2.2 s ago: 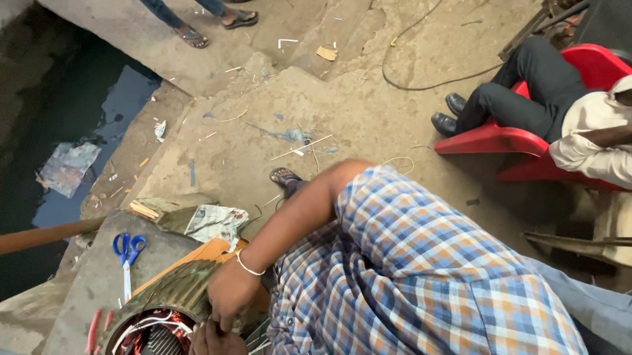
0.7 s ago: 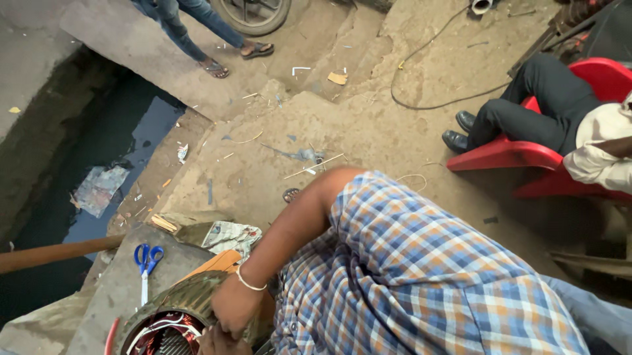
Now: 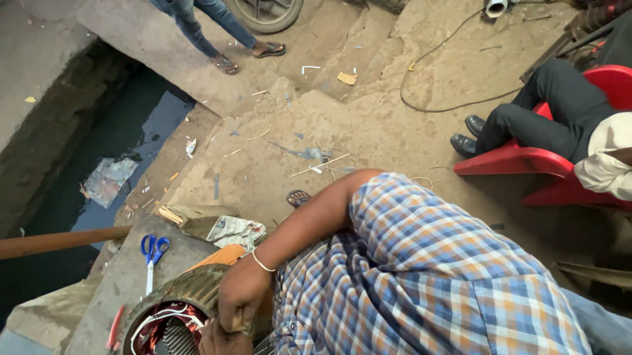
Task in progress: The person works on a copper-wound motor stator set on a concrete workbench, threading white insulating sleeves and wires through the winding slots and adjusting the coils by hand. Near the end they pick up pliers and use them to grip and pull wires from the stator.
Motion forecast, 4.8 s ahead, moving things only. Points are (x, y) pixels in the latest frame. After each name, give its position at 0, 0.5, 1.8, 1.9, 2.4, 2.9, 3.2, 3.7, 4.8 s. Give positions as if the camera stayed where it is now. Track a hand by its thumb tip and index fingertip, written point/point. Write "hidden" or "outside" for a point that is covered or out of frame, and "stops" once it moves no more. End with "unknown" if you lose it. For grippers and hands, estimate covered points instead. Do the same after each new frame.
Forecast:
small folded piece of sandpaper: (238, 319) (232, 318) (236, 317) (236, 316) (238, 300) (240, 282) (241, 271) (242, 264) (220, 277)
copper lead wire with white sleeve: hidden hidden hidden hidden (237, 292) (235, 289) (232, 287) (231, 288) (211, 284)
left hand: (220, 314)/(212, 312) (222, 313)/(213, 311) (225, 313)/(213, 312) (228, 313)/(216, 312) (235, 297)/(224, 298) (230, 295)/(219, 295) (225, 297)/(215, 295) (225, 296)/(215, 297) (212, 302)/(203, 292)
right hand: (251, 327)/(237, 327) (244, 323)/(225, 328) (250, 321)/(231, 326) (250, 320)/(233, 325) (261, 283)/(250, 296) (254, 283)/(243, 296) (246, 283)/(231, 284) (251, 268)/(234, 270) (228, 280)/(211, 272)

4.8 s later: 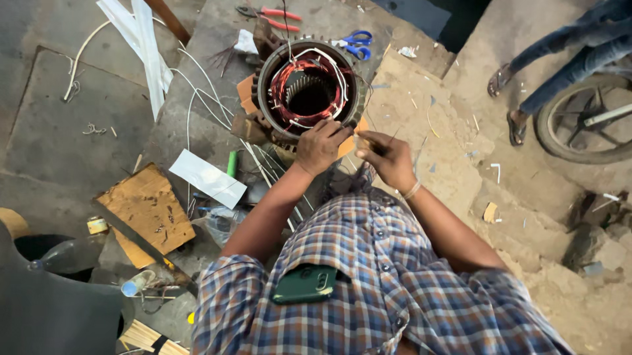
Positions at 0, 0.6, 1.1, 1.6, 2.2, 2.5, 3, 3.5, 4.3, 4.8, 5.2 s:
small folded piece of sandpaper: (364, 144) (381, 137) (379, 134) (364, 146) (374, 142) (378, 141) (400, 146) (371, 133) (374, 171) (384, 162) (391, 156)
copper lead wire with white sleeve: (357, 135) (361, 131) (366, 131) (352, 136) (355, 131) (360, 133) (361, 142) (356, 139) (357, 155) (352, 155) (358, 141)
left hand: (339, 136)/(350, 128) (343, 137)/(352, 129) (345, 139)/(353, 131) (345, 145)/(344, 133) (330, 136)/(344, 128) (335, 137)/(346, 128) (339, 142)/(349, 134) (338, 143)/(347, 133) (346, 150)/(346, 139) (345, 150)/(347, 142) (345, 142)/(347, 134)
right hand: (363, 152)/(369, 134) (376, 139)/(377, 127) (383, 137)/(379, 129) (360, 156)/(352, 136) (361, 152)/(364, 133) (367, 147)/(371, 131) (396, 146)/(395, 140) (365, 137)/(375, 129) (365, 171)/(366, 158) (372, 175)/(355, 165) (389, 155)/(385, 144)

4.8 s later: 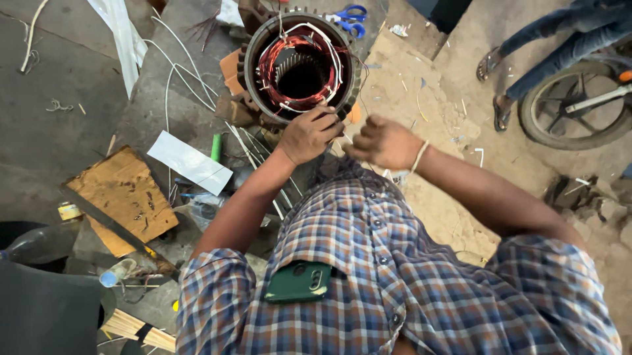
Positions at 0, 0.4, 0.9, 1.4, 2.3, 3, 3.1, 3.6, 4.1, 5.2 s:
small folded piece of sandpaper: (380, 148) (386, 141) (354, 128) (396, 125) (369, 135) (362, 140) (370, 148) (376, 142) (382, 135) hidden
copper lead wire with white sleeve: (348, 140) (354, 125) (348, 122) (353, 119) (353, 124) (348, 136) (352, 138) (345, 138) (344, 130) (350, 133)
left hand: (340, 135)/(342, 126) (340, 126)/(342, 118) (332, 128)/(341, 116) (334, 122)/(343, 114) (338, 124)/(342, 119) (335, 127)/(339, 123) (339, 132)/(340, 123) (334, 130)/(340, 124) (332, 124)/(333, 118) (342, 130)/(340, 127)
right hand: (368, 162)/(350, 151) (384, 140)/(381, 129) (354, 138)/(351, 119) (392, 132)/(390, 120) (363, 134)/(381, 105) (354, 148)/(358, 125) (359, 157)/(365, 132) (367, 157)/(342, 151) (375, 135)/(368, 116) (402, 136)/(385, 125)

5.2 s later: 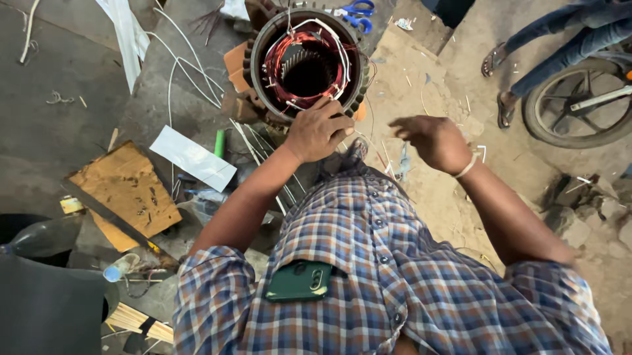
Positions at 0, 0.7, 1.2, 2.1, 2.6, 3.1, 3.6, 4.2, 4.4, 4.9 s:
small folded piece of sandpaper: hidden hidden hidden hidden (393, 142) (371, 135) (375, 135) (428, 92) (472, 73) hidden
copper lead wire with white sleeve: (358, 134) (346, 142) (348, 131) (355, 132) (361, 124) (361, 135) (357, 136) (355, 131) (352, 114) (347, 100)
left hand: (350, 131)/(348, 128) (342, 137)/(345, 133) (340, 120)/(342, 112) (350, 134)/(347, 126) (354, 128)/(350, 121) (349, 125)/(354, 122) (349, 129)/(351, 122) (353, 120)/(347, 113) (351, 109)/(347, 100) (339, 101)/(338, 87)
right hand: (410, 138)/(394, 126) (375, 152)/(353, 145) (391, 135)/(382, 121) (375, 158)/(362, 146) (400, 149)/(392, 137) (368, 139)/(374, 118) (364, 148)/(377, 126) (429, 107)/(424, 86) (465, 76)/(466, 68) (461, 26)/(458, 14)

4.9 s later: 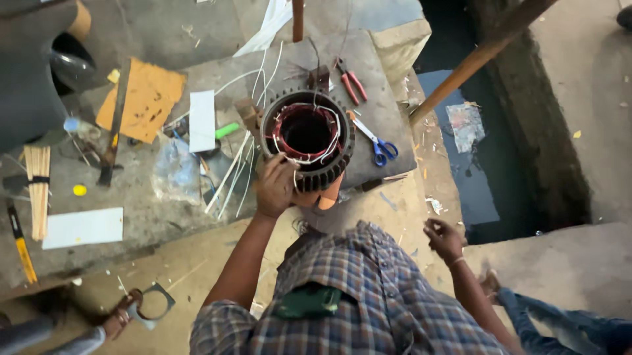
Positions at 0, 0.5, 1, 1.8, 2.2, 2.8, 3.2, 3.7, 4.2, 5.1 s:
small folded piece of sandpaper: hidden hidden hidden hidden hidden hidden (376, 105) (356, 109) hidden hidden
left hand: (289, 176)/(295, 167) (336, 137)/(327, 120) (341, 118)/(347, 106) (345, 112)/(349, 102) stops
right hand: (420, 223)/(427, 216) (425, 204)/(424, 201) (390, 113)/(385, 108) (370, 107)/(362, 104) (373, 98)/(362, 102) (375, 97)/(361, 106) (369, 112)/(364, 103) (365, 112)/(357, 99) (378, 103)/(369, 102) (364, 111)/(367, 104)

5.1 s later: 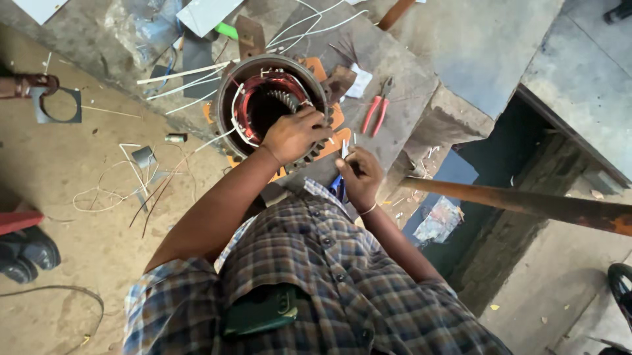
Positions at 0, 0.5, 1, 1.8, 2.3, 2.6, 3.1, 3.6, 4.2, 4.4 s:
small folded piece of sandpaper: hidden (334, 149) hidden hidden (334, 153) (333, 147) (332, 138) (336, 136) (350, 137) (336, 142)
copper lead wire with white sleeve: (331, 141) (329, 142) (333, 142) (333, 146) (330, 144) (337, 133) (330, 125) (333, 124) (341, 130) (333, 132)
right hand: (336, 154)/(344, 151) (333, 157)/(337, 149) (351, 161)/(332, 158) (336, 166)/(334, 156) (342, 165)/(336, 159) (381, 157)/(372, 144) (333, 147)/(334, 126) (337, 147)/(340, 136) (351, 138)/(347, 132) (344, 142)/(344, 131)

